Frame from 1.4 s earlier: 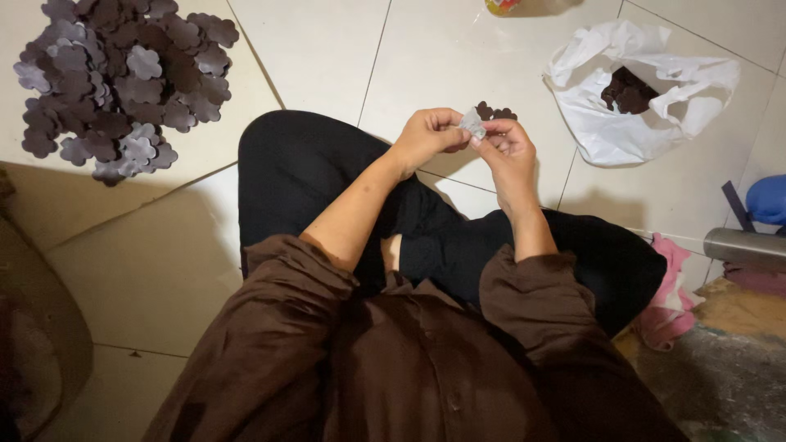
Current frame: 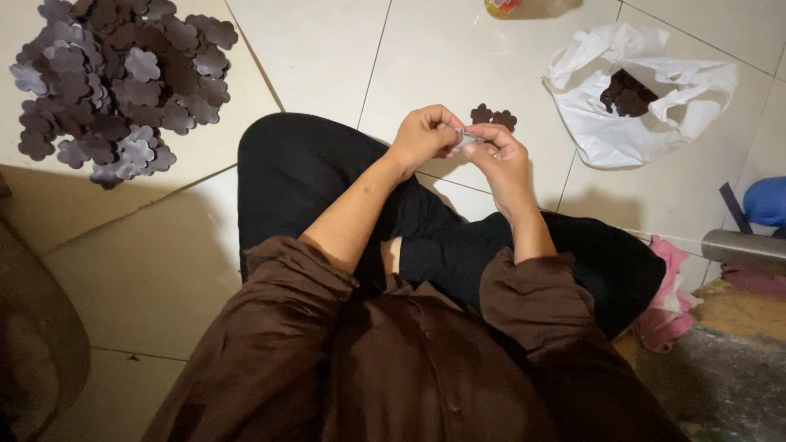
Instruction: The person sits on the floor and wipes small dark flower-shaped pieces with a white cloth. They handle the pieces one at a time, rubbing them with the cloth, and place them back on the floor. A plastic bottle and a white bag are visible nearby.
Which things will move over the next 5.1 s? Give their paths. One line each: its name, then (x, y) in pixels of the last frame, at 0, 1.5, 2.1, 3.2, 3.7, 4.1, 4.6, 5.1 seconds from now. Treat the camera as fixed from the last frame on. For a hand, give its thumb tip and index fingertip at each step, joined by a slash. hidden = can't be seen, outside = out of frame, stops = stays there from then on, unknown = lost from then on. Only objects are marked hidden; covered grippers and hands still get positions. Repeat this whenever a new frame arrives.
small white cloth: (465, 139) (545, 161) (551, 186) (536, 195) (532, 212) (527, 207) stops
dark flower-shaped piece: (481, 114) hidden (522, 197) (527, 198) (524, 201) (522, 206) stops
left hand: (463, 132)/(465, 127) (531, 198)/(537, 195) (514, 187)/(512, 185) (515, 192)/(515, 184) (514, 190)/(518, 188) (510, 205)/(514, 162) stops
right hand: (466, 148)/(467, 132) (539, 161)/(543, 154) (547, 189)/(551, 186) (537, 199)/(542, 195) (533, 213)/(534, 214) (530, 208)/(533, 207) stops

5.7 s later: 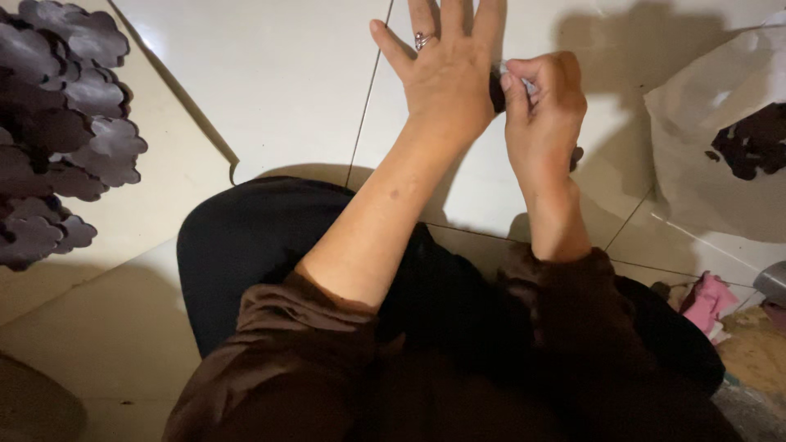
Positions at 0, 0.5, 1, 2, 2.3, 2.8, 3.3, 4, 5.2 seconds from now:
small white cloth: (510, 74) (508, 87) (537, 90) (509, 89) (500, 89) (543, 90) (541, 84) (536, 81) (551, 66)
dark flower-shaped piece: (497, 90) (494, 89) (497, 94) (493, 82) (494, 89) (486, 78) (481, 78) (479, 70) (492, 91)
left hand: (483, 85)/outside (480, 94)/outside (495, 81)/(499, 84) (473, 63)/(469, 67) (479, 63)/(473, 63) (476, 68)/(488, 51) (465, 64)/(470, 40) (443, 68)/(455, 41) (487, 76)/(491, 66)
right hand: (509, 74)/(515, 72) (509, 92)/(523, 99) (543, 98)/(554, 95) (492, 113)/(500, 117) (501, 87)/(510, 93) (548, 96)/(557, 94) (544, 89)/(554, 89) (541, 86)/(551, 82) (552, 71)/(565, 69)

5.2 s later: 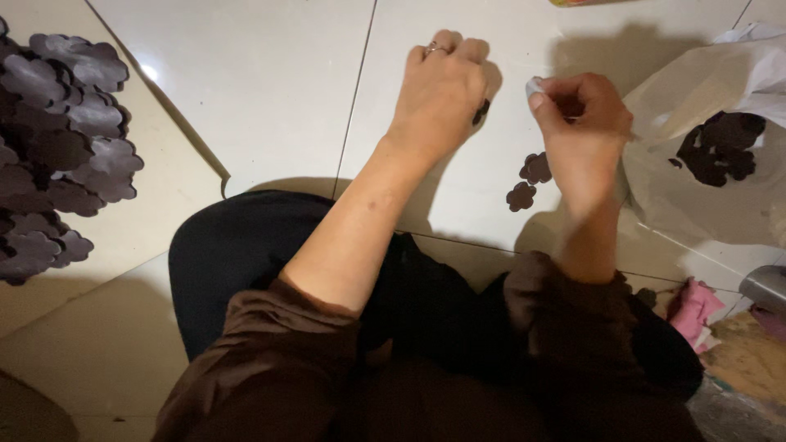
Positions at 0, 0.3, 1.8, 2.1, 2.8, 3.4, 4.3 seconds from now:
small white cloth: (534, 87) (489, 99) (506, 107) (513, 115) (495, 110) (512, 105) (520, 123)
dark flower-shaped piece: (480, 110) (473, 106) (482, 103) (487, 107) (494, 95) (497, 95) (502, 94)
left hand: (475, 97)/(478, 88) (454, 91)/(457, 84) (472, 90)/(472, 82) (476, 90)/(473, 80) (479, 91)/(477, 79) (481, 77)/(481, 71) (489, 74)/(498, 70)
right hand: (535, 91)/(548, 90) (484, 102)/(498, 98) (490, 95)/(496, 98) (496, 94)/(499, 103) (494, 115)/(502, 120) (497, 90)/(501, 93) (519, 125)/(520, 122)

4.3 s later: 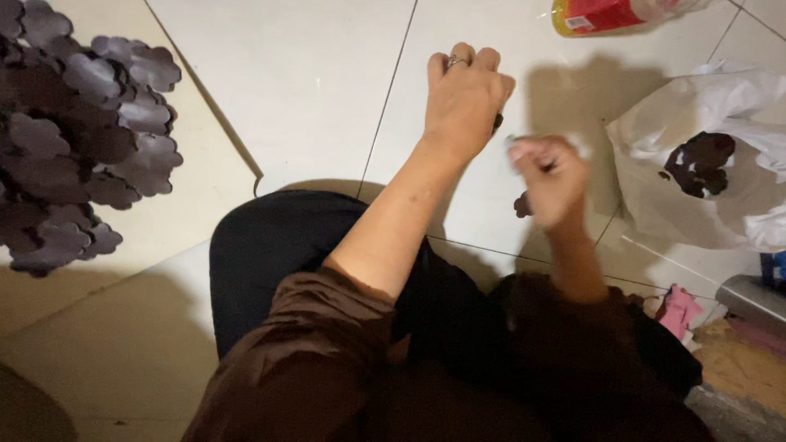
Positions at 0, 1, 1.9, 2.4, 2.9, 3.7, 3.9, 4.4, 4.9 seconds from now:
small white cloth: (513, 147) (501, 113) (488, 133) (493, 115) (491, 107) (502, 107) (492, 102) (515, 116) (483, 131)
dark flower-shaped piece: (497, 122) (488, 117) (488, 113) (486, 121) (485, 116) (485, 104) (483, 105) (480, 117) (480, 113)
left hand: (486, 103)/(495, 100) (480, 110)/(473, 111) (481, 111)/(475, 111) (480, 112)/(480, 108) (479, 109)/(474, 114) (474, 101)/(480, 89) (476, 100)/(479, 91) (469, 100)/(469, 95) (468, 104)/(462, 95)
right hand: (513, 149)/(514, 147) (505, 116)/(515, 112) (491, 138)/(496, 141) (496, 115)/(503, 116) (490, 116)/(498, 114) (504, 111)/(514, 104) (488, 110)/(497, 109) (520, 118)/(522, 118) (482, 134)/(489, 136)

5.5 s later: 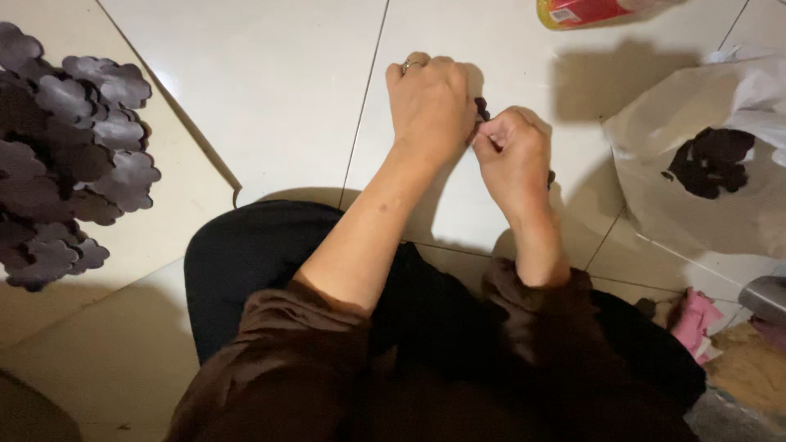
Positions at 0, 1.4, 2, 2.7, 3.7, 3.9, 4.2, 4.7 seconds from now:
small white cloth: (481, 126) (538, 103) (493, 116) (475, 165) stops
dark flower-shaped piece: (480, 110) (522, 44) (481, 106) (493, 112) (514, 113) (515, 113) (515, 112) (514, 106)
plastic bottle with red label and yellow cap: (612, 9) (612, 9) (612, 9) (612, 9) (690, 14) (691, 9) outside outside
left hand: (463, 97)/(455, 95) (513, 52)/(521, 24) (467, 102)/(464, 100) (470, 107)/(473, 104) (497, 111)/(490, 111) (493, 113)/(490, 113) (498, 112)/(490, 112) (496, 106)/(490, 102)
right hand: (477, 134)/(484, 137) (545, 107)/(552, 104) (504, 116)/(513, 116) (615, 59)/(732, 3) (678, 10)/outside (693, 26)/outside (683, 32)/outside (699, 54)/outside

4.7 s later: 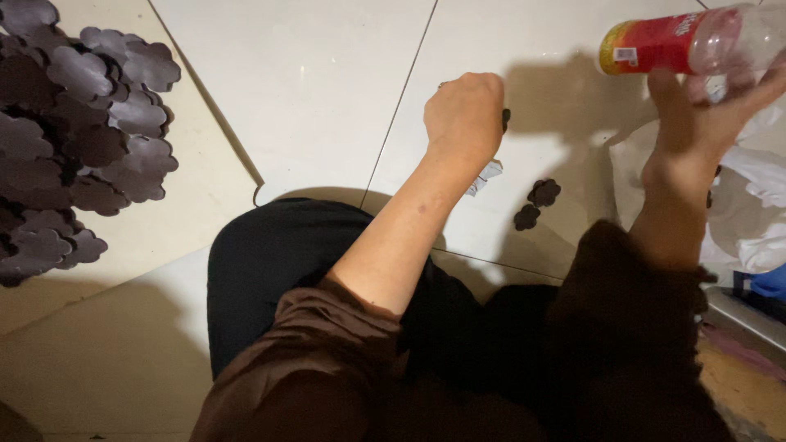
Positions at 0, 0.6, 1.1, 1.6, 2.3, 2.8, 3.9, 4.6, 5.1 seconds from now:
small white cloth: (488, 174) (519, 137) (537, 107) (509, 128) (508, 139) (492, 164) (639, 184) (644, 157) (638, 160)
dark flower-shaped piece: (505, 119) (497, 116) (497, 118) (485, 127) (479, 129) (476, 128) (528, 77) (571, 241) (553, 253)
left hand: (488, 117)/(483, 114) (485, 109)/(475, 109) (488, 114)/(478, 111) (473, 115)/(465, 114) (473, 123)/(469, 109) (467, 105)/(470, 106) (509, 78)/(525, 46) (561, 251)/(590, 207) (559, 261)/(582, 212)
right hand: (668, 88)/(773, 55) (511, 143)/(516, 137) (539, 108)/(540, 109) (488, 125)/(491, 120) (483, 135)/(487, 138) (467, 154)/(474, 156) (631, 139)/(623, 134) (657, 64)/(645, 61) (653, 68)/(641, 59)

